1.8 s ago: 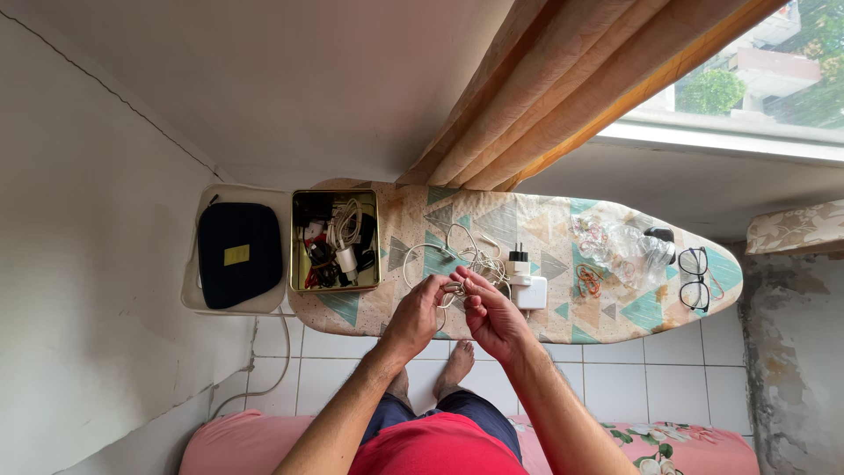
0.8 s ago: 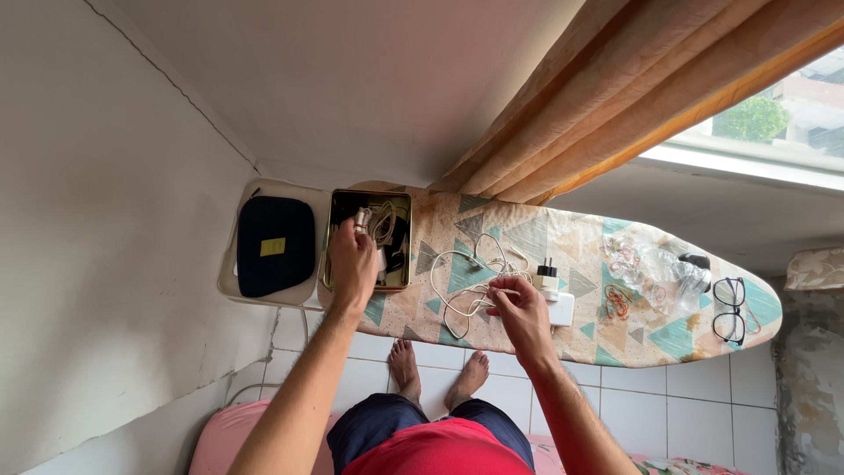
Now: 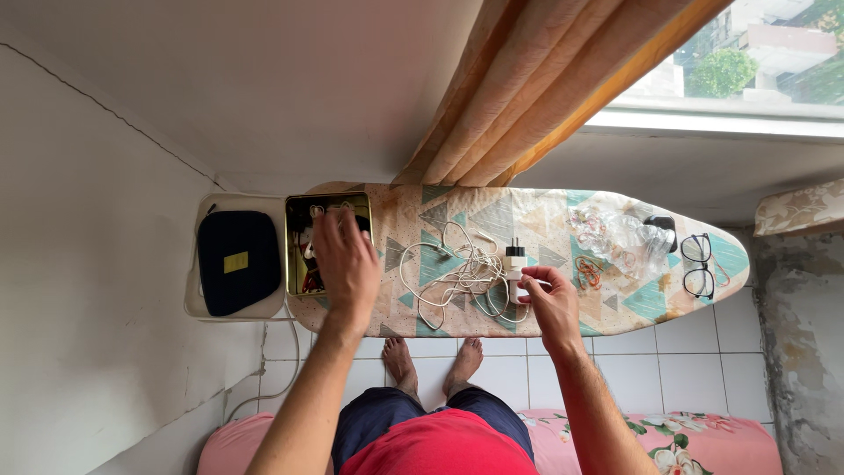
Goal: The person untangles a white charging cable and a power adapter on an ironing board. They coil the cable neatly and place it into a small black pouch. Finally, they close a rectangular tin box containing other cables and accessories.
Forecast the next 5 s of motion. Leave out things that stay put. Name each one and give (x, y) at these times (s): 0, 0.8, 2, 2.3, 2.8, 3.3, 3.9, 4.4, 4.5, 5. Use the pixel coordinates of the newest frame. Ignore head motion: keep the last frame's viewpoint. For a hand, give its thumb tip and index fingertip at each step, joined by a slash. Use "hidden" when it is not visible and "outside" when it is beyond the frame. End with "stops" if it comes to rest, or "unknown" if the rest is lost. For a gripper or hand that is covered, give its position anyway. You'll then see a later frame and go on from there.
thin white cable: (472, 273) (485, 269) (445, 244) (433, 248) (438, 267) (438, 285) (412, 257) (446, 232) (464, 227) (564, 245)
left hand: (365, 231)/(345, 208) (459, 281)/(460, 278) (368, 191)/(370, 181) (371, 200)/(373, 192) (437, 256)/(424, 256) (431, 253)/(431, 256) (403, 210)/(406, 217) (430, 229)/(435, 234) (438, 235)/(442, 227) (362, 236)/(367, 247)
right hand: (525, 276)/(522, 272) (518, 297)/(537, 268) (518, 288)/(544, 259) (456, 275)/(454, 259) (431, 302)/(433, 266) (439, 311)/(448, 284) (462, 273)/(459, 264) (477, 227)/(470, 231) (504, 225)/(497, 229) (611, 211)/(609, 215)

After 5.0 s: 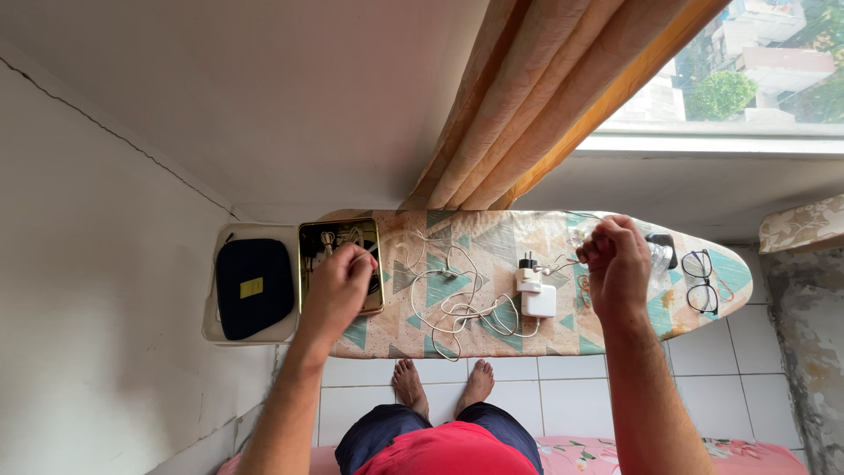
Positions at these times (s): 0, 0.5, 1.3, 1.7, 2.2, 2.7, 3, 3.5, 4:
thin white cable: (561, 261) (395, 243) (447, 269) (426, 284) (448, 282) (429, 298) (448, 298) (430, 286) (456, 287)
left hand: (368, 260)/(373, 270) (379, 255)/(387, 276) (435, 285)/(457, 300) (417, 250)/(435, 261) (442, 285)/(447, 308) (426, 260)/(439, 275) (439, 291)/(439, 313) (425, 256)/(439, 274) (444, 294)/(446, 319)
right hand: (607, 227)/(605, 231) (507, 257)/(515, 238) (461, 252)/(452, 249) (428, 308)/(425, 297) (462, 282)/(458, 285) (428, 323)/(429, 318) (457, 296)/(455, 299) (434, 308)/(439, 318) (466, 271)/(467, 280)

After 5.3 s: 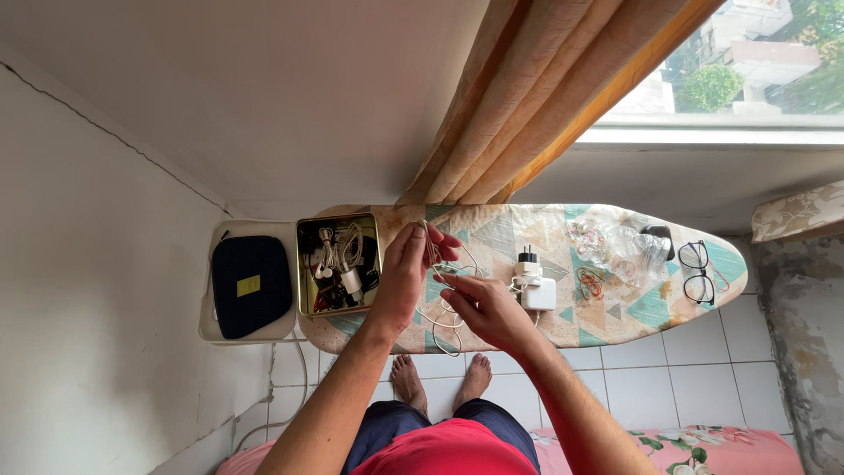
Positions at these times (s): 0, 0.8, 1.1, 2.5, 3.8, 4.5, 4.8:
thin white cable: (434, 255) (454, 249) (437, 243) (458, 293) (480, 283) (472, 287) (471, 291)
left hand: (418, 229)/(439, 241) (439, 225)/(452, 248) (428, 221)/(442, 233) (447, 268)/(456, 287) (481, 272)/(491, 278) (465, 277)/(468, 273) (466, 282)/(471, 287)
right hand: (448, 296)/(441, 280) (469, 253)/(455, 255) (440, 293)/(431, 269) (469, 284)/(451, 284) (493, 277)/(489, 268) (474, 289)/(470, 277) (474, 293)/(468, 282)

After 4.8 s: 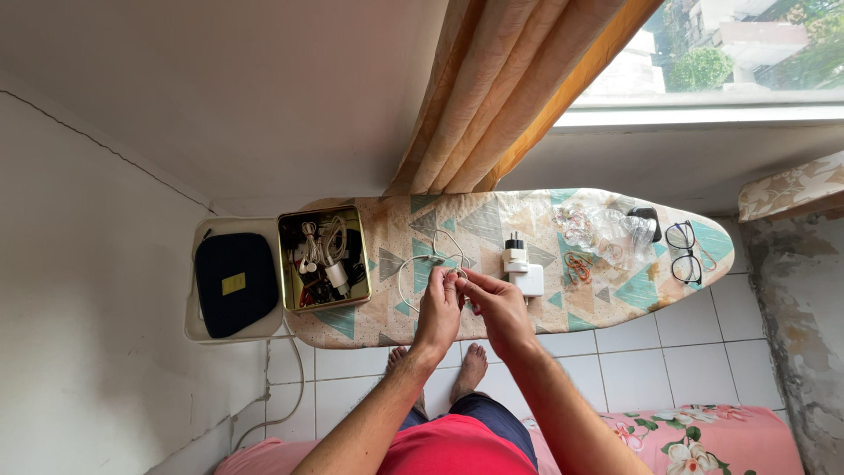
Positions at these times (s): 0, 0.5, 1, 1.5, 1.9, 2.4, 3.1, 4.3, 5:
thin white cable: (459, 281) (461, 304) (475, 313) (499, 308) (519, 293) (549, 275) (568, 274) (574, 276) (576, 271)
left hand: (453, 272)/(459, 277) (467, 282)/(474, 291) (483, 300)/(495, 311) (501, 300)/(505, 316) (520, 296)/(524, 311) (553, 277)/(563, 290) (570, 274)/(578, 280) (578, 274)/(585, 281) (577, 273)/(585, 282)
right hand: (462, 282)/(456, 272) (472, 286)/(462, 283) (487, 288)/(479, 288) (562, 266)/(559, 266) (589, 277)/(592, 272) (591, 274)/(586, 273) (595, 277)/(592, 275) (594, 277)/(598, 279) (588, 284)/(587, 281)

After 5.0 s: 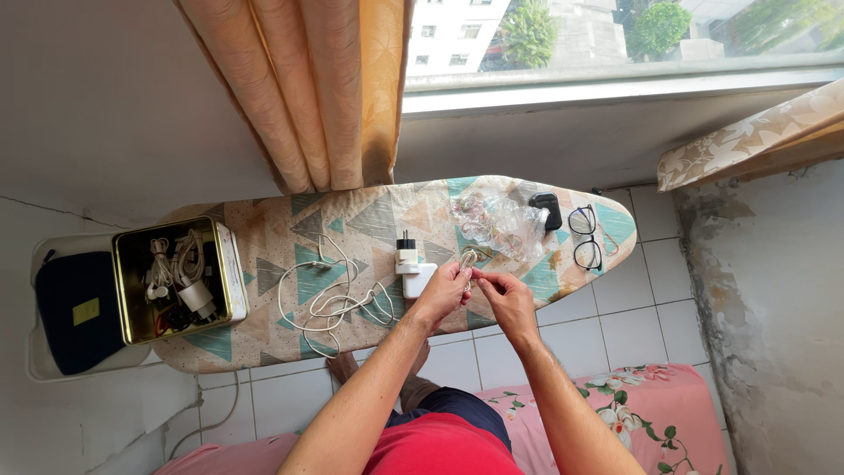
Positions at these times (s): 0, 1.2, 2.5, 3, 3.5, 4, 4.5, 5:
thin white cable: (468, 268) (360, 297) (317, 308) (307, 298) (301, 303) (302, 309) (288, 303) (285, 294)
small rubber band: (475, 276) (383, 293) (319, 302) (316, 307) (317, 302) hidden hidden hidden
left hand: (469, 270)/(479, 278) (365, 297)/(379, 303) (320, 317)/(330, 308) (311, 302)/(325, 309) (303, 306)/(314, 308) (310, 324)/(322, 320) (301, 305)/(317, 314) (292, 295)/(306, 297)
right hand: (480, 281)/(481, 277) (396, 293)/(389, 292) (320, 311)/(322, 294) (319, 308)/(335, 322) (334, 305)/(330, 282) (296, 312)/(314, 290) (299, 320)/(303, 322) (337, 305)/(314, 287)

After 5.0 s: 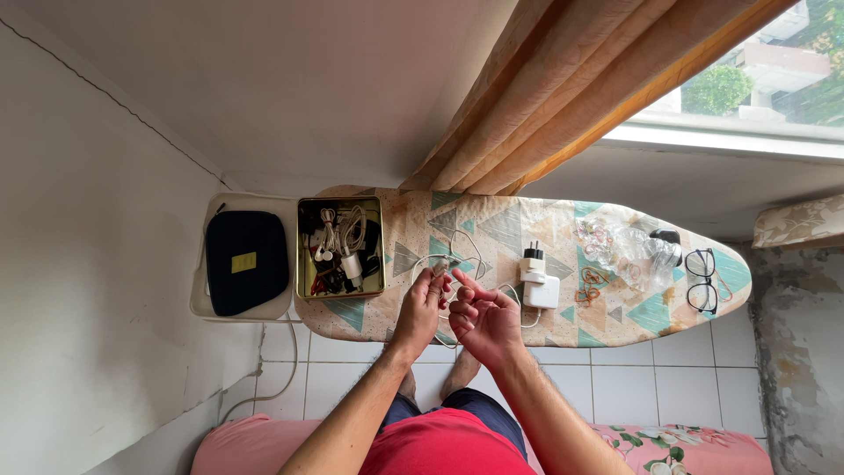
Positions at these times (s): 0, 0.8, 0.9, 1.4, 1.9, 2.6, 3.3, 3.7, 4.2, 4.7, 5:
thin white cable: (440, 273) (445, 294) (440, 289) (418, 265) (344, 225) (356, 231) stops
white power adapter with cord: (539, 289) (539, 289) (539, 289) (539, 289) (539, 289) (539, 289) (539, 288) (531, 283) (528, 274) (524, 271) (518, 267)
left hand: (442, 276)/(450, 280) (439, 301)/(441, 298) (438, 294)/(440, 296) (423, 273)/(426, 274) (356, 245)/(360, 244) (381, 244)/(372, 246) (453, 305)/(450, 300) (446, 270)/(444, 266) (455, 270)/(455, 270) (423, 242)/(418, 238) (415, 232)/(409, 244)
right hand: (481, 293)/(457, 273) (450, 293)/(442, 280) (447, 297)/(438, 281) (435, 302)/(426, 262) (448, 290)/(435, 282) (504, 291)/(493, 285) (520, 306)/(563, 291) (528, 304)/(542, 288) (497, 291)/(503, 279) (569, 262)/(557, 260) (602, 262)/(589, 260)

